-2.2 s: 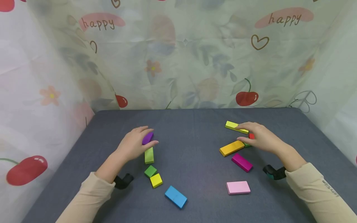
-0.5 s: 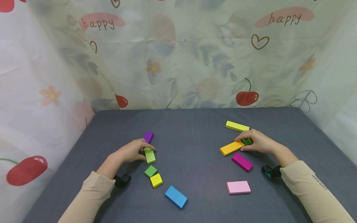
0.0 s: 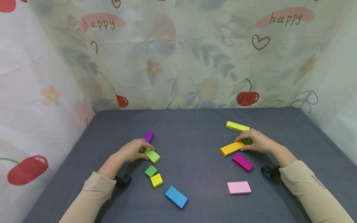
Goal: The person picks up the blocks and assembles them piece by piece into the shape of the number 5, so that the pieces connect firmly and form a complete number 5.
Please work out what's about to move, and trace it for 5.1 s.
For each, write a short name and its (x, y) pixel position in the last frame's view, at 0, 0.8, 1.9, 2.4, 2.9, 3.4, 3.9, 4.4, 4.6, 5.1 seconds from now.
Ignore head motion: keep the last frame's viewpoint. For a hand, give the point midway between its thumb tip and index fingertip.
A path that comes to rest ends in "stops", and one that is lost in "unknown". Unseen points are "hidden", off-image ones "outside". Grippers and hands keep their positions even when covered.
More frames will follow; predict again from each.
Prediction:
long orange block: (233, 148) (230, 146) (214, 137) (209, 135) (210, 135) (207, 135) (205, 135) (202, 134) stops
lime green rectangular block: (152, 155) (154, 155) (154, 155) (154, 155) (154, 155) (154, 155) (154, 155) (154, 155) (154, 155) (158, 149)
right hand: (236, 144) (233, 144) (218, 136) (214, 134) (214, 135) (212, 135) (209, 134) (206, 133) stops

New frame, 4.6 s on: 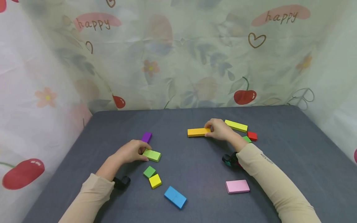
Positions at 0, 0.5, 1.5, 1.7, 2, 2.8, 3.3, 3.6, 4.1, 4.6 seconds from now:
lime green rectangular block: (152, 155) (156, 149) (171, 138) (172, 136) (174, 133) (177, 132) (179, 133) (181, 135) (182, 136) (183, 136)
left hand: (152, 154) (155, 150) (169, 139) (170, 137) (172, 134) (175, 133) (178, 136) (180, 138) (179, 136) (181, 136)

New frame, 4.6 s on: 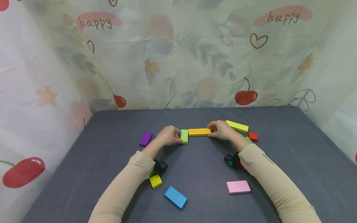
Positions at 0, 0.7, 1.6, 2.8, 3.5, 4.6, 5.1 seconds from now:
small green square block: (248, 139) (248, 139) (248, 139) (248, 139) (248, 139) (242, 140) (234, 136)
right hand: (207, 131) (206, 131) (206, 131) (214, 126) (239, 134) (238, 139) (230, 136)

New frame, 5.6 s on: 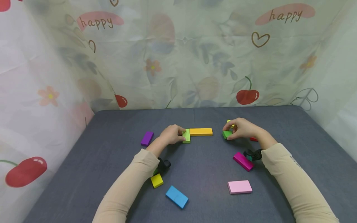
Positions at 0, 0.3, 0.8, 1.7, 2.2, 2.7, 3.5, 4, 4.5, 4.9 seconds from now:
small green square block: (228, 134) (225, 134) (222, 133) (217, 132) stops
left hand: (186, 134) (186, 134) (186, 134) (186, 134) (186, 134) (186, 134) (186, 134) (186, 134) (187, 134) (176, 128)
right hand: (224, 135) (221, 134) (218, 133) (213, 130) stops

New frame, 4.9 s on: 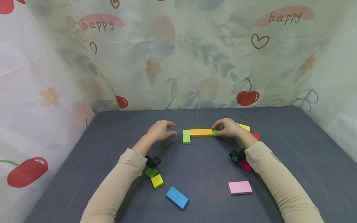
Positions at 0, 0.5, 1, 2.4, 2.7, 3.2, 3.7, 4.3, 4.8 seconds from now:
purple rectangular block: (148, 140) (148, 140) (148, 139) (158, 140) (166, 141) (173, 145) (178, 149) (182, 151) (183, 151)
left hand: (177, 129) (158, 130) (152, 135) (159, 138) (166, 140) (174, 144) (179, 148) (183, 150) (184, 150)

